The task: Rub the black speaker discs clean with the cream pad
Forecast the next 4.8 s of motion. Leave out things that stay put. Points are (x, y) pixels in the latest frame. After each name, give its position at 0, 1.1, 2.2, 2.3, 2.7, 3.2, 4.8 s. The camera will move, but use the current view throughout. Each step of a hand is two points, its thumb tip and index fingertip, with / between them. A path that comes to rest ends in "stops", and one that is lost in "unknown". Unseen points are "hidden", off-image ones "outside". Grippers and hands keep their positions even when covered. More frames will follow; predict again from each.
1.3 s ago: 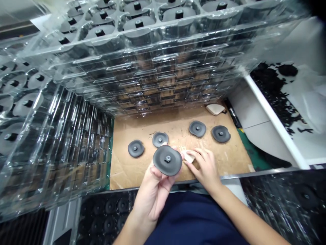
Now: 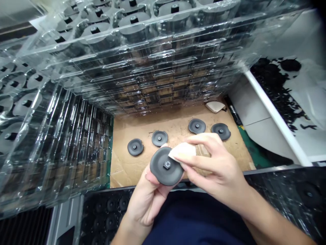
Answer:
black speaker disc: (167, 166) (165, 173) (161, 166) (158, 168) (154, 158) (163, 168) hidden
cream triangular pad: (182, 153) (198, 155) (182, 162) (178, 177) (190, 168) (168, 187) (177, 156)
left hand: (158, 166)/(165, 148) (153, 182)/(163, 152) (165, 182)/(150, 151) (166, 179)/(151, 150) (154, 162)/(143, 144) (169, 172)/(164, 150) unknown
right hand: (187, 165)/(175, 162) (200, 167)/(188, 162) (185, 181)/(169, 175) (183, 182)/(169, 175) (194, 158)/(183, 162) (163, 178)/(150, 181) (185, 159)/(172, 160)

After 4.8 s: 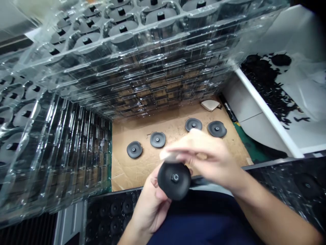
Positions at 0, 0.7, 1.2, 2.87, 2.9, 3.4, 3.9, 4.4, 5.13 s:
black speaker disc: hidden (163, 159) (166, 165) (173, 180) (172, 181) (178, 185) hidden hidden (163, 175)
cream triangular pad: (171, 156) (185, 151) (163, 181) (179, 143) (183, 142) (166, 174) hidden hidden (156, 197)
right hand: (179, 158)/(166, 160) (184, 157)/(178, 150) (170, 177)/(155, 169) (184, 143)/(172, 141) (186, 144)/(174, 142) (186, 169)/(171, 163) (170, 181)/(154, 186) (168, 168)/(156, 174) (162, 189)/(147, 187)

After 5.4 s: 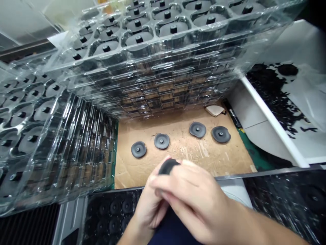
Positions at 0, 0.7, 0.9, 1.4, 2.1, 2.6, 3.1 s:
black speaker disc: (170, 175) (177, 186) (176, 179) (191, 176) (203, 180) (202, 190) (201, 184)
cream triangular pad: (174, 173) (187, 150) (189, 146) (193, 150) stops
left hand: (178, 181)/(174, 159) (180, 179)/(181, 166) (165, 179)/(177, 160) (172, 167)/(196, 157) (211, 196)/(183, 154) (211, 209)/(179, 148) (209, 203)/(183, 147)
right hand: (173, 184)/(157, 179) (182, 167)/(163, 174) (188, 144)/(180, 142) (200, 158)/(190, 157) (218, 172)/(211, 168) (210, 199)/(203, 188) (213, 192)/(210, 189)

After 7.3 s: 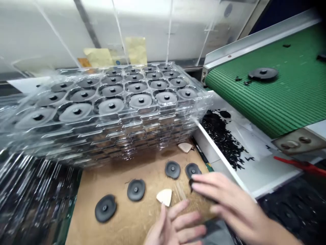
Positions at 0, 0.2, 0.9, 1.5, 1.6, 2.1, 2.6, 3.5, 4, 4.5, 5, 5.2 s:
black speaker disc: (205, 190) (179, 227) (134, 227) outside (148, 237) (151, 244) (143, 241) (136, 228) (137, 229) (138, 240) outside outside
cream triangular pad: (165, 197) (165, 197) (163, 207) (137, 231) (142, 233) (165, 244) outside (170, 206) (158, 223) (155, 228) outside (150, 225)
left hand: (166, 206)/(190, 205) (169, 210)/(190, 211) (117, 237)/(124, 210) (152, 242)/(152, 213) outside/(149, 216) outside/(147, 211) (145, 244)/(139, 215) (127, 241)/(133, 206) (130, 242)/(137, 209) outside/(137, 211) outside/(135, 220) outside/(138, 218)
right hand: (211, 207)/(193, 188) outside/(169, 242) (164, 209)/(159, 203) outside/(134, 243) outside outside outside (171, 210)/(168, 198) (162, 237)/(155, 225) outside outside outside

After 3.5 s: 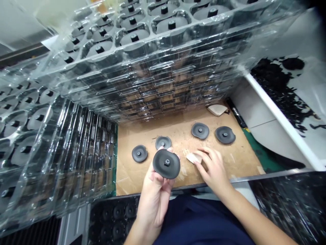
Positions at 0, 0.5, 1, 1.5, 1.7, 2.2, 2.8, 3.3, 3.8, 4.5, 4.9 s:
black speaker disc: (167, 164) (168, 164) (169, 171) (166, 183) (170, 182) (164, 177) (163, 176) (174, 190) (171, 184) (170, 174) (186, 185)
cream triangular pad: (194, 158) (189, 163) (187, 165) (192, 184) (182, 162) (185, 174) (192, 194) (196, 175) (214, 171) (210, 173) (220, 166)
left hand: (161, 169)/(162, 150) (164, 170)/(166, 152) (159, 175)/(166, 153) (159, 188)/(165, 159) (163, 191)/(167, 157) (156, 189)/(159, 157) (152, 188)/(157, 158) (160, 197)/(168, 165) (160, 196)/(167, 163) (170, 189)/(167, 155) (181, 203)/(188, 166)
right hand: (195, 161)/(192, 152) (192, 174)/(185, 164) (191, 179)/(180, 176) (193, 182)/(179, 178) (192, 183)/(179, 177) (188, 186)/(175, 183) (192, 206)/(182, 198) (204, 188)/(189, 179) (213, 184)/(202, 171) (209, 172)/(199, 170) (216, 170)/(209, 160)

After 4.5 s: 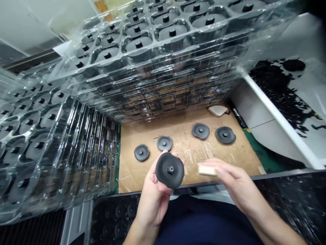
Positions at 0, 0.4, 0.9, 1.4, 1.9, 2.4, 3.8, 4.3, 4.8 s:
black speaker disc: (170, 170) (184, 179) (184, 187) (182, 184) (178, 173) (176, 173) (185, 186) (180, 185) (183, 186)
cream triangular pad: (208, 170) (216, 161) (193, 181) (214, 187) (208, 180) (179, 180) (183, 154) (188, 163) (187, 172)
left hand: (169, 182)/(167, 153) (178, 194)/(186, 163) (178, 200)/(189, 171) (168, 200)/(183, 163) (169, 174)/(177, 159) (177, 172)/(176, 157) (187, 185)/(187, 165) (169, 194)/(182, 167) (178, 197)/(184, 167)
right hand: (207, 169)/(198, 168) (212, 165)/(205, 155) (204, 182)/(189, 191) (212, 179)/(203, 176) (207, 175)/(199, 170) (175, 173)/(164, 174) (191, 155)/(178, 155) (190, 163)/(184, 160) (192, 177)/(172, 179)

